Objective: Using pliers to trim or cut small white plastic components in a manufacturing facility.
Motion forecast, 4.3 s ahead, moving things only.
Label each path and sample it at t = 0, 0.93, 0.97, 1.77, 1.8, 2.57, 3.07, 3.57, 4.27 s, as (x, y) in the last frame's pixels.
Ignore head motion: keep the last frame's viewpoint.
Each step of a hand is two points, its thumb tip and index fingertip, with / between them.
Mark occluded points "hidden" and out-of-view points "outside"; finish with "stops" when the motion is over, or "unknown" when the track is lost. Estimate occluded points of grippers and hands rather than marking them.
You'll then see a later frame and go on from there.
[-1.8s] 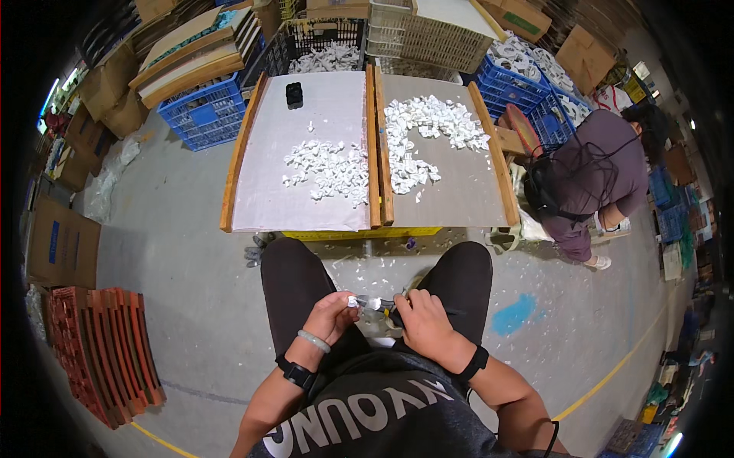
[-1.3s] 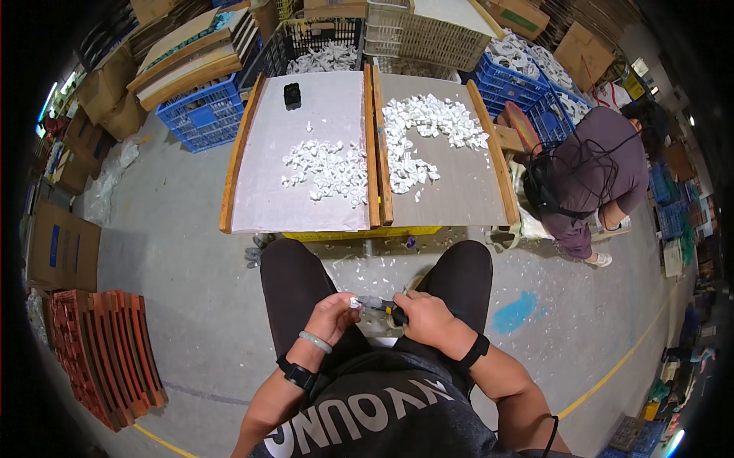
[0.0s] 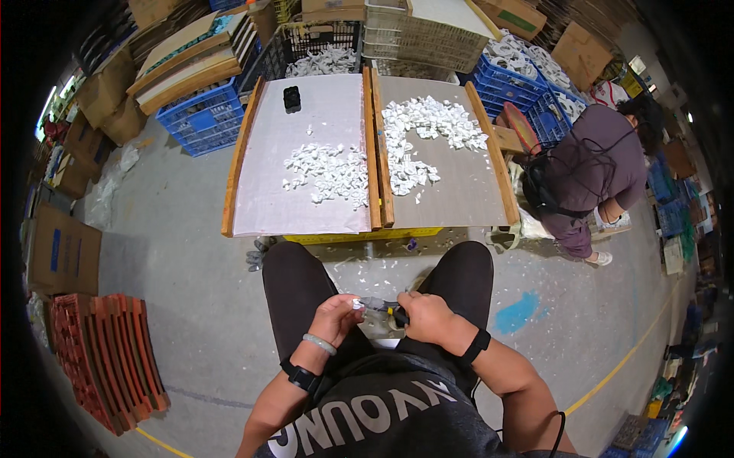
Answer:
black and yellow pliers: (391, 308) (362, 313) (368, 309) (386, 310) stops
left hand: (350, 302)/(356, 300) (331, 288)/(345, 296) (331, 286)/(347, 294) (347, 291)/(355, 302) (346, 292)/(354, 301) (348, 300)/(352, 299) (348, 300)/(352, 299) (350, 300)/(355, 300) (345, 296)/(348, 298)
right hand: (410, 323)/(406, 307) (384, 326)/(381, 310) (384, 327)/(381, 311) (399, 327)/(400, 312) (399, 326)/(400, 311) (406, 325)/(401, 304) (406, 327)/(402, 304) (408, 326)/(405, 311) (402, 326)/(399, 312)

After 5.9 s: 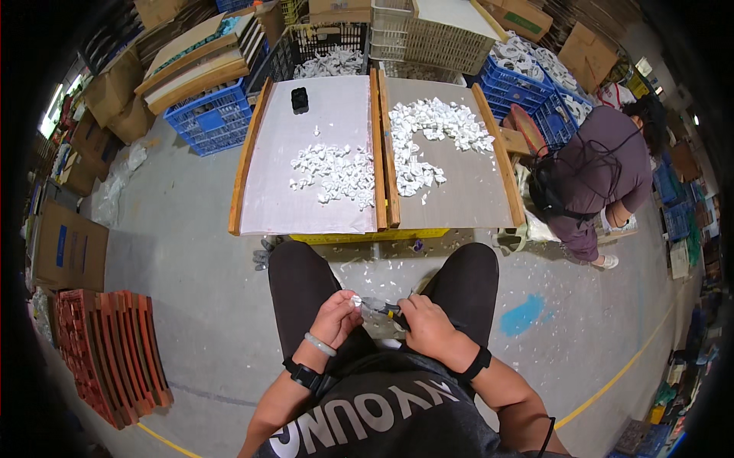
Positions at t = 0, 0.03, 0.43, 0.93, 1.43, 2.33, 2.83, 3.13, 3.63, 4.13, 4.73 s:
left hand: (352, 300)/(355, 298) (352, 301)/(354, 298) (355, 300)/(356, 299) (356, 300)/(356, 298) (357, 299)/(356, 300) (363, 305)/(372, 299) stops
right hand: (412, 325)/(404, 309) (412, 325)/(403, 308) (418, 336)/(404, 315) (415, 340)/(399, 324) (413, 339)/(398, 330) (416, 336)/(402, 329) (410, 333)/(407, 331) (412, 336)/(403, 325) (415, 329)/(411, 321) stops

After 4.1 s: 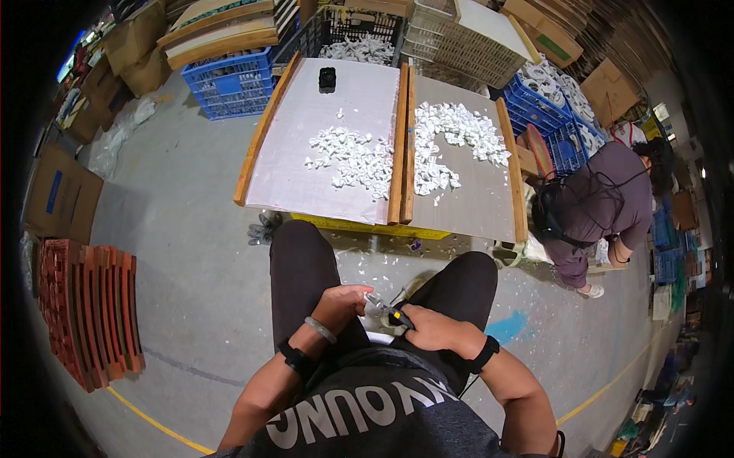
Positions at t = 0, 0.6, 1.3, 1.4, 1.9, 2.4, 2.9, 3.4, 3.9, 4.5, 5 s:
left hand: (362, 298)/(371, 292) (362, 299)/(372, 294) (361, 296)/(370, 289) (362, 295)/(369, 286) (360, 293)/(367, 288) (356, 288)/(366, 288) (355, 287)/(358, 291) (358, 291)/(358, 290) (354, 284)/(356, 290) stops
right hand: (409, 332)/(405, 317) (413, 330)/(410, 318) (412, 331)/(407, 321) (413, 332)/(407, 321) (408, 333)/(402, 324) (412, 332)/(405, 319) (411, 331)/(407, 308) (411, 320)/(409, 306) stops

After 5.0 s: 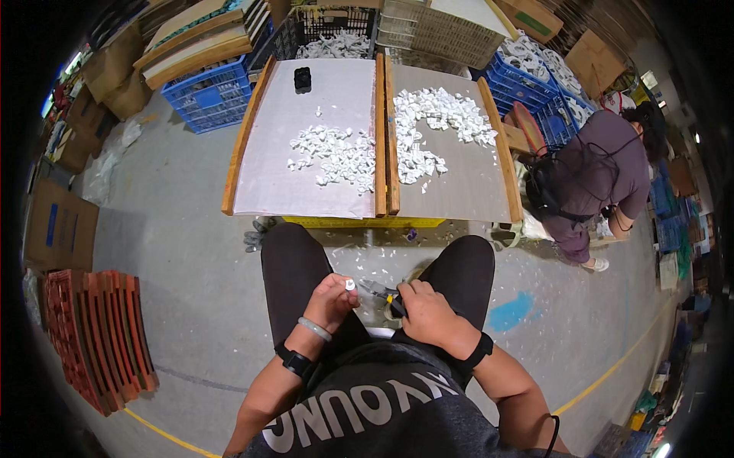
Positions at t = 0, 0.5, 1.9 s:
black and yellow pliers: (391, 297) (386, 295) (368, 270)
left hand: (345, 282)/(346, 284) (347, 283)/(346, 284) (360, 293)/(359, 291)
right hand: (409, 315)/(405, 292) (403, 314)/(398, 289) (365, 288)/(365, 283)

